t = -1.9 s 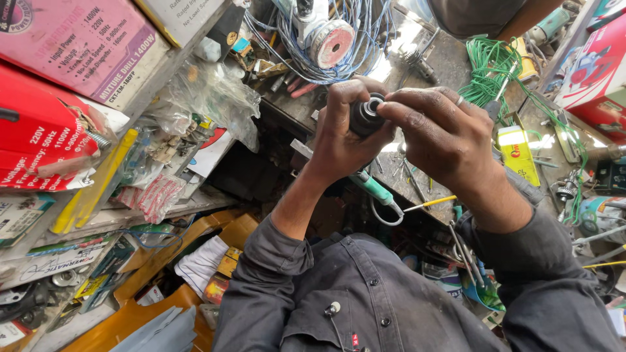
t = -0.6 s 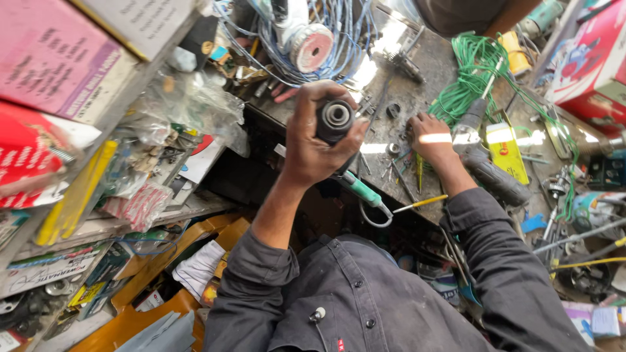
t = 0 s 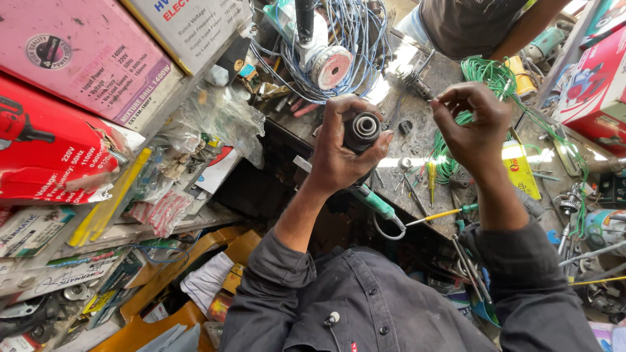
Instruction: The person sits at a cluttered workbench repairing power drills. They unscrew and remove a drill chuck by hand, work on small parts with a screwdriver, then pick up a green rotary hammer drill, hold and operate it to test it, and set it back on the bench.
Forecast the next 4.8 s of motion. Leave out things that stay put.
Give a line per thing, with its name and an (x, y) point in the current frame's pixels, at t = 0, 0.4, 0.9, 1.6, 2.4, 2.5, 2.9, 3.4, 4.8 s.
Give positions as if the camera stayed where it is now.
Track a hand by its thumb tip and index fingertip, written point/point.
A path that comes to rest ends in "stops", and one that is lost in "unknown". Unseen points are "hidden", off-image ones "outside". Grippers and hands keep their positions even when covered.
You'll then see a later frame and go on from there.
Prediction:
yellow tester screwdriver: (431, 179) (431, 179) (431, 179) (431, 179) (431, 179) (431, 179) (430, 171) (495, 63) (330, 68)
small metal retaining ring: (432, 101) (371, 120) (369, 126) (367, 128) (363, 128) (362, 128) (366, 129) (366, 126) hidden
left hand: (389, 136)/(364, 109) (393, 137)/(361, 109) (394, 140)/(366, 113) (394, 139)/(364, 119) (387, 134)/(354, 122) (386, 133)/(355, 124) (387, 132)/(356, 123) (387, 132)/(356, 124) (386, 139)/(364, 122)
right hand: (434, 101)/(442, 104) (382, 122)/(380, 111) (388, 132)/(376, 122) (383, 133)/(374, 121) (407, 126)/(409, 117) (439, 110)/(438, 107) (426, 182)/(441, 166) (485, 90)/(472, 80) (343, 42)/(337, 85)

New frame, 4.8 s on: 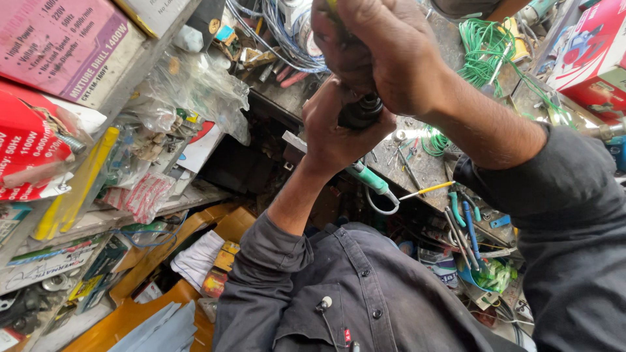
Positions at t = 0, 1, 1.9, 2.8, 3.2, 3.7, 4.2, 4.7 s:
green rotary hammer drill: (356, 137) (356, 131) (360, 131) (362, 130) (361, 128) (360, 128) (358, 126) (363, 124)
yellow tester screwdriver: (340, 20) (506, 37) outside (343, 77) (359, 18) (451, 53) (439, 154) (473, 54)
left hand: (390, 109)/(368, 90) (398, 106)/(359, 97) (389, 107)/(362, 103) (391, 107)/(362, 102) (391, 102)/(360, 100) (392, 105)/(358, 99) (393, 103)/(357, 94) (391, 101)/(375, 76)
right hand: outside/(340, 44) (585, 29)/(468, 89) outside/(381, 69) (325, 33)/(334, 39) outside/(417, 58) (540, 53)/(477, 98) (454, 93)/(467, 117) (611, 18)/(518, 61)

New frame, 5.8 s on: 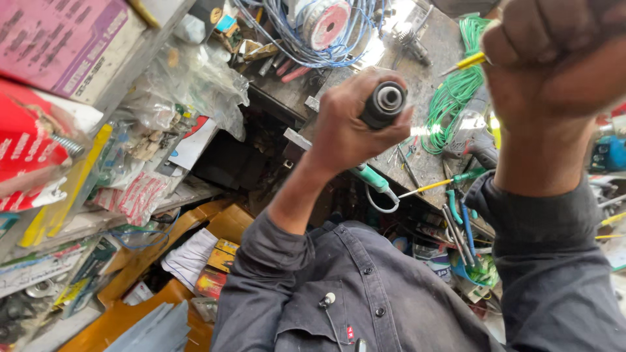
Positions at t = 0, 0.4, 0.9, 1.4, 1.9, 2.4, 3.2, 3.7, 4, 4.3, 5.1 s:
green rotary hammer drill: (374, 127) (361, 135) (360, 137) (359, 137) (359, 139) (359, 131) stops
yellow tester screwdriver: (509, 47) (504, 115) (425, 126) (415, 132) stops
black rubber chuck cap: hidden (401, 134) (401, 134) (403, 133) (433, 121) (434, 159) (415, 152) (425, 153) (426, 155) (430, 157) (432, 153)
left hand: (411, 116)/(399, 88) (404, 109)/(389, 88) (394, 115)/(390, 97) (407, 122)/(399, 106) (406, 114)/(394, 85) (427, 174)/(430, 144) (406, 163)/(403, 148) (410, 165)/(407, 148) (411, 169)/(413, 151) (414, 174)/(417, 151) (414, 168)/(410, 154)
right hand: (604, 22)/(584, 47) (536, 107)/(510, 107) (421, 129)/(433, 121) (390, 138)/(396, 122) (438, 117)/(434, 119) (436, 153)/(416, 153) (448, 139)/(431, 143) (448, 165)/(435, 166) (453, 156)/(442, 157) (443, 173)/(442, 149) (469, 172)/(435, 152)

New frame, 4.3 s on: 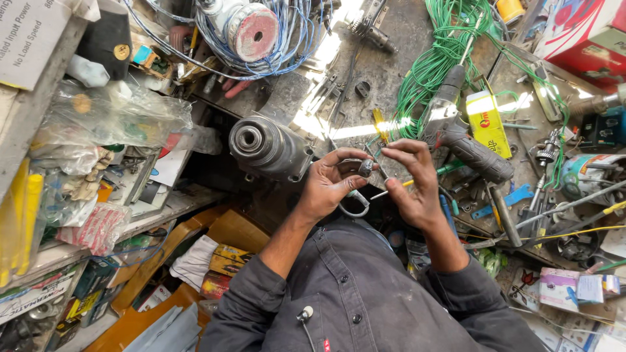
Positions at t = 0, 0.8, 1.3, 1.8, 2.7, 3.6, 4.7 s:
green rotary hammer drill: (279, 154) (279, 154) (279, 154) (279, 154) (279, 154) (257, 149) (254, 152)
black rubber chuck cap: (366, 167) (373, 161) (352, 218) (271, 219) (193, 172) (248, 138) (190, 150)
left hand: (363, 182)/(365, 156) (369, 173)/(366, 156) (349, 232)/(351, 212) (282, 233)/(270, 196) (275, 200)/(237, 110) (299, 132)/(270, 120) (298, 143)/(265, 122)
right hand: (388, 181)/(387, 154) (417, 176)/(385, 156) (341, 135)/(321, 99) (356, 132)/(339, 102) (265, 146)/(251, 126) (317, 122)/(314, 107) (256, 134)/(260, 127)

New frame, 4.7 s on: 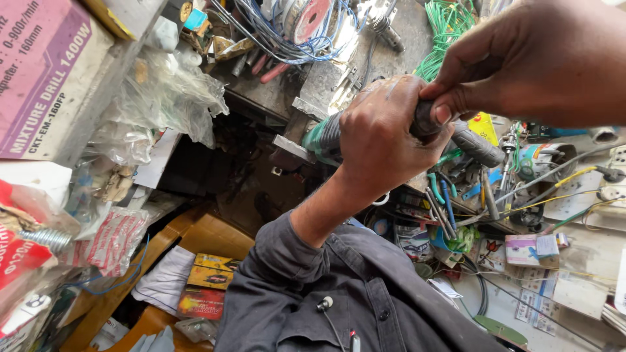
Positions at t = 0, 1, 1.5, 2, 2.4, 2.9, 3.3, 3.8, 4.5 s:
green rotary hammer drill: (352, 135) (386, 141) (386, 140) (384, 136) (378, 140) (379, 141) (379, 142) (387, 135) (388, 136)
yellow tester screwdriver: (396, 122) (396, 122) (393, 115) (343, 208) (361, 193) (399, 122) stops
black rubber chuck cap: (426, 117) (415, 111) (418, 107) (417, 101) (408, 106) (403, 108) (401, 110) (422, 103) (421, 105)
steel drill bit: hidden (431, 163) (431, 163) (431, 163) (431, 163) (431, 163) (421, 156) (329, 207) hidden
left hand: (449, 120)/(426, 98) (460, 125)/(433, 112) (446, 128)/(438, 115) (438, 117)/(430, 112) (432, 119)/(426, 118) (429, 122)/(423, 117) (428, 123)/(421, 118) (444, 120)/(438, 109) (444, 121)/(437, 113)
right hand: (425, 109)/(419, 104) (432, 131)/(436, 120) (387, 118)/(398, 101) (361, 204)/(357, 199) (377, 197)/(362, 193) (399, 131)/(406, 129) (391, 161)/(396, 159) (318, 206)/(315, 203) (282, 172)/(272, 167)

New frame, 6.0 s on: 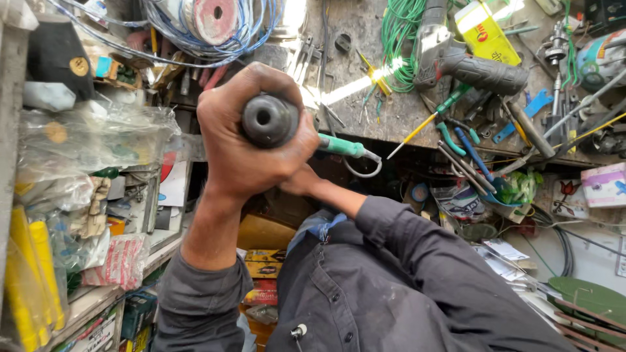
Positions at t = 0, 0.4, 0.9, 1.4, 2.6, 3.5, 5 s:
green rotary hammer drill: (284, 132) (326, 112) (378, 67) (344, 51) (370, 35) stops
yellow tester screwdriver: (375, 74) (375, 74) (375, 74) (375, 74) (375, 74) (375, 74) (395, 80)
black rubber chuck cap: (264, 117) (245, 98) (386, 27) (310, 3) (326, 125) (315, 120) (315, 120)
steel drill bit: hidden (299, 184) (431, 74) (417, 23) outside (398, 96) (393, 120)
left hand: (309, 116)/(293, 110) (323, 87)/(296, 72) (412, 54)/(399, 30) (352, 40)/(324, 5) (337, 126)/(317, 102) (345, 143)/(335, 128) (267, 69)/(246, 62)
right hand: (264, 169)/(269, 171) (299, 199)/(317, 204) (402, 105)/(414, 96) (409, 84)/(412, 64) (427, 22)/outside (413, 115)/(415, 119) (401, 95)/(407, 87)

